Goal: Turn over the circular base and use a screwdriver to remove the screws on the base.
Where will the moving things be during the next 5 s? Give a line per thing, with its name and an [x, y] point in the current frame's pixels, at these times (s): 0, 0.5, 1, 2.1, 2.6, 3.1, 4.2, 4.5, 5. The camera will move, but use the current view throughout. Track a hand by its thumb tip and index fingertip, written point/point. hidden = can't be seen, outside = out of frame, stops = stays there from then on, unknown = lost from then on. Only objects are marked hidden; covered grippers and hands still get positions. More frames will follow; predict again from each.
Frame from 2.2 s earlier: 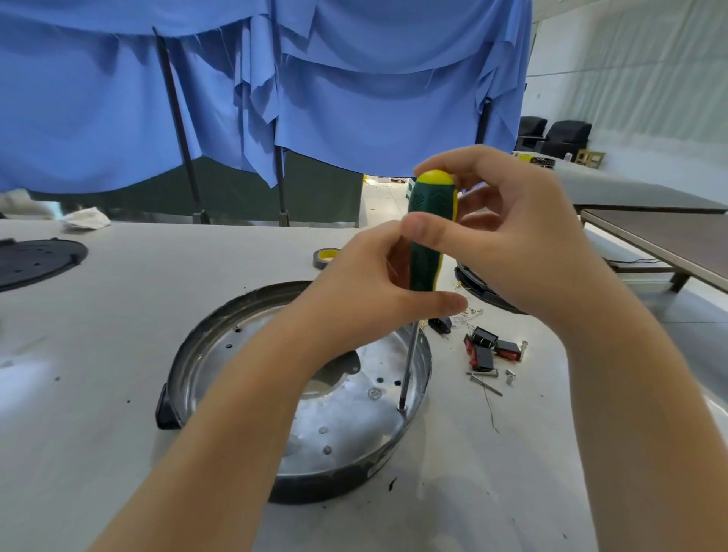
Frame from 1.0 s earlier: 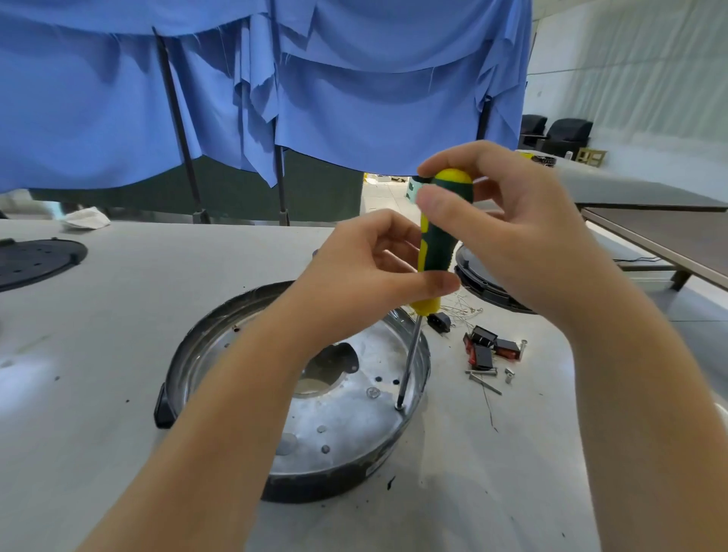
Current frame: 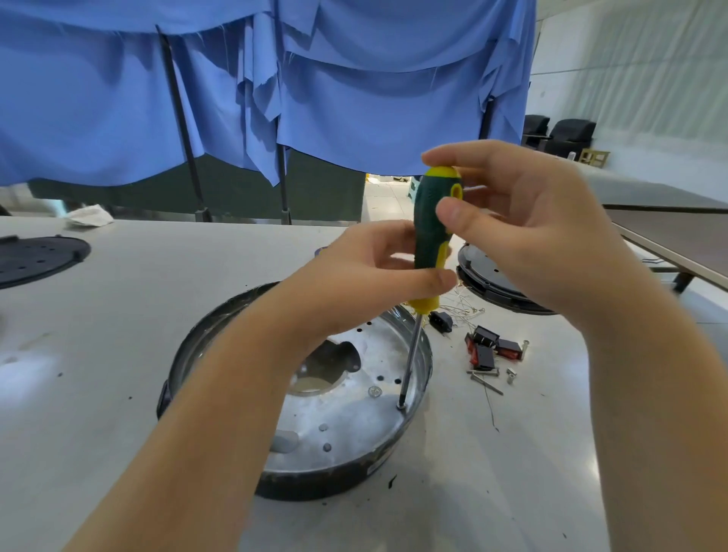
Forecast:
left hand: [451, 277]/[451, 244] [457, 279]/[432, 243] [446, 278]/[438, 243] [445, 266]/[447, 224] [474, 273]/[443, 226] [464, 271]/[443, 227] [451, 272]/[453, 244] [461, 286]/[427, 249] [433, 291]/[443, 253]
right hand: [433, 205]/[419, 159] [414, 210]/[416, 159] [426, 208]/[412, 169] [451, 205]/[429, 171] [418, 193]/[426, 166] [423, 181]/[408, 158] [441, 203]/[419, 160] [437, 204]/[413, 161] [440, 214]/[420, 155]

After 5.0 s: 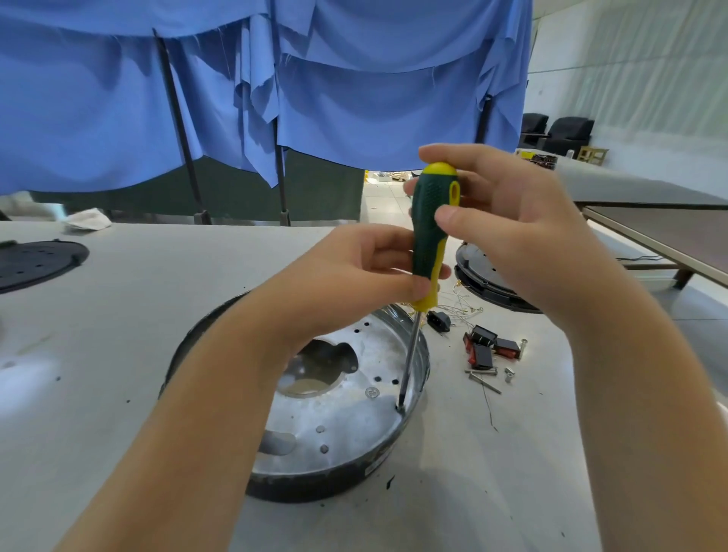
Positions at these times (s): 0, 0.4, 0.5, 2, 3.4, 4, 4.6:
green and yellow screwdriver: [425, 271] [428, 270] [426, 272] [405, 270] [467, 368] [469, 372] [489, 343]
left hand: [428, 291]/[439, 252] [451, 288]/[430, 254] [442, 297]/[441, 266] [437, 287]/[440, 270] [401, 395]/[396, 397] [412, 385]/[391, 383] [419, 298]/[410, 300]
right hand: [434, 213]/[413, 155] [405, 219]/[409, 154] [412, 223]/[414, 153] [402, 212]/[401, 183] [399, 308]/[422, 315] [401, 339]/[420, 322] [402, 308]/[413, 295]

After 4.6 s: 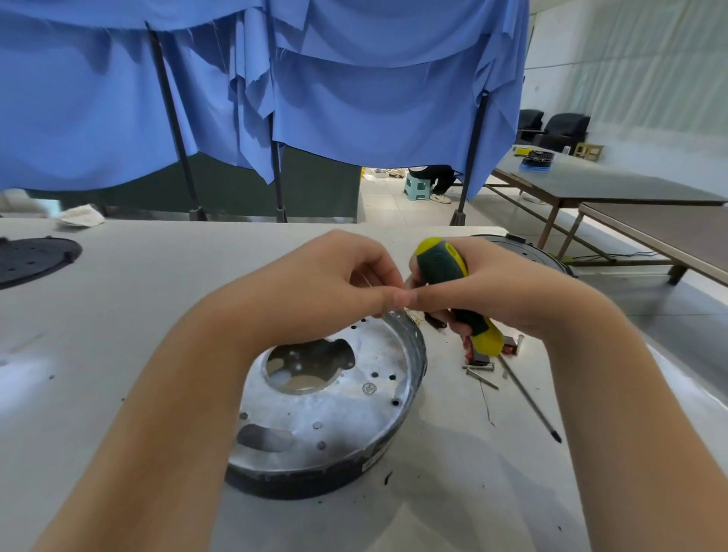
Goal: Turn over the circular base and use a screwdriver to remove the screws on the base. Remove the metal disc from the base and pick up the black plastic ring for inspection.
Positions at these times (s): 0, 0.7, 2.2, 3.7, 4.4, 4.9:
green and yellow screwdriver: [487, 339] [572, 347] [487, 358] [529, 331] [498, 328] [494, 336]
perforated metal disc: [309, 393] [309, 393] [305, 403] [347, 304] [310, 273] [259, 262]
left hand: [416, 294]/[407, 295] [455, 384]/[419, 370] [360, 344]/[345, 342] [256, 303]/[283, 315] [234, 294]/[248, 305] [224, 283]/[232, 293]
right hand: [399, 304]/[410, 291] [486, 335]/[483, 325] [395, 322]/[419, 320] [460, 282]/[472, 284] [425, 239]/[442, 267] [408, 274]/[420, 280]

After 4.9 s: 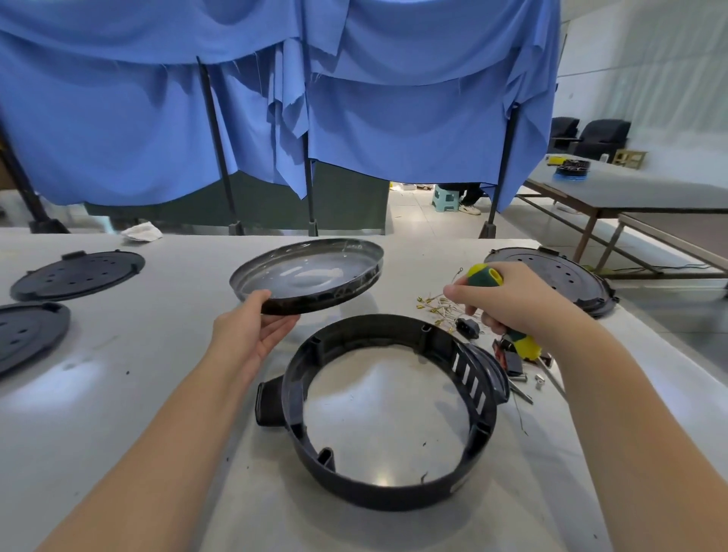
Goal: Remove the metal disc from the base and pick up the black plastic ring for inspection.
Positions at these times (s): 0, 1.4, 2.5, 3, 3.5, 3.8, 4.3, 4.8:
green and yellow screwdriver: [527, 346] [506, 346] [537, 382] [602, 432] stops
perforated metal disc: [307, 275] [314, 328] stops
black plastic ring base: [387, 495] [400, 501] [376, 383] [370, 356] [382, 313] [345, 299] [321, 299] [316, 305]
left hand: [272, 293]/[278, 302] [514, 455]/[481, 352] [472, 429]/[438, 446] [439, 381]/[413, 397] [373, 325]/[368, 346] [319, 298]/[334, 327] [266, 280]/[294, 315] [237, 267]/[271, 307]
right hand: [442, 287]/[453, 293] [479, 336]/[479, 326] [506, 386]/[516, 362] [493, 361]/[484, 352] [468, 384]/[459, 380] [455, 390]/[444, 385] stops

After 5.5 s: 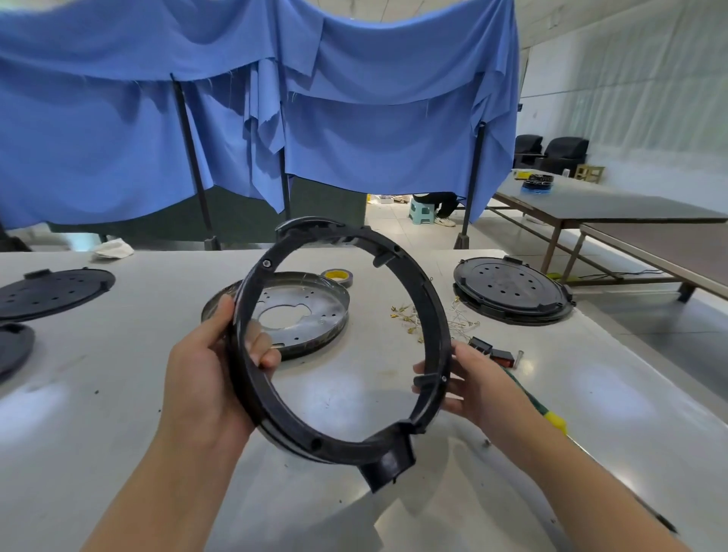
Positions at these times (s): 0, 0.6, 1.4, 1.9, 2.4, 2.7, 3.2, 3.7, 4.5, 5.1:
black plastic ring base: [339, 347] [337, 344] [338, 319] [354, 324] [361, 347] [356, 351] [355, 350] [357, 349] [359, 376] [351, 395]
left hand: [235, 294]/[241, 318] [231, 296]/[234, 322] [251, 288]/[256, 298] [368, 357]/[326, 317] [416, 385]/[384, 354] [410, 397]/[383, 372] [411, 397]/[380, 370] [412, 398]/[380, 371] [423, 432]/[392, 426] [427, 448]/[389, 457]
right hand: [449, 344]/[421, 350] [431, 372]/[423, 343] [443, 361]/[431, 326] [437, 368]/[421, 347] [418, 397]/[400, 374] [415, 397]/[395, 377] [413, 393]/[395, 375] [415, 394]/[398, 376] [466, 370]/[449, 355] [443, 368]/[435, 365]

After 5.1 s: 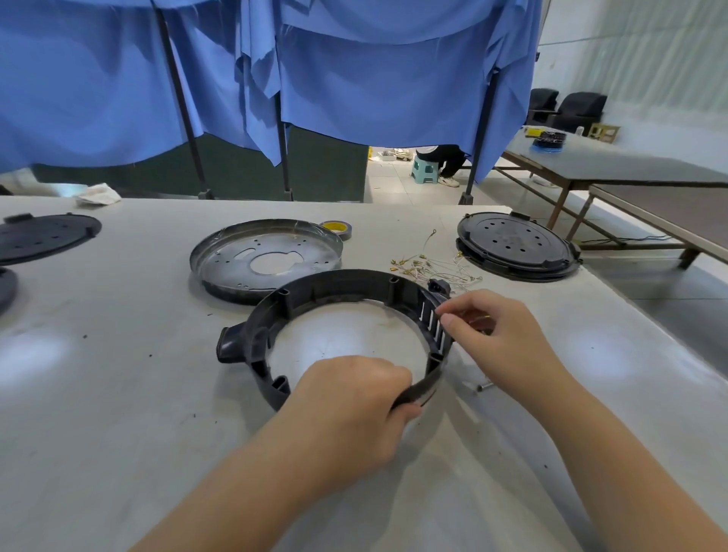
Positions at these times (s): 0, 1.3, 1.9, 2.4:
black plastic ring base: [347, 341] [364, 357] [358, 345] [362, 358]
left hand: [424, 396]/[385, 403] [274, 312]/[276, 323] [266, 303]/[272, 324] [271, 304]/[272, 322]
right hand: [444, 319]/[435, 315] [459, 320]/[457, 317] [461, 285]/[456, 290] [423, 380]/[440, 282]

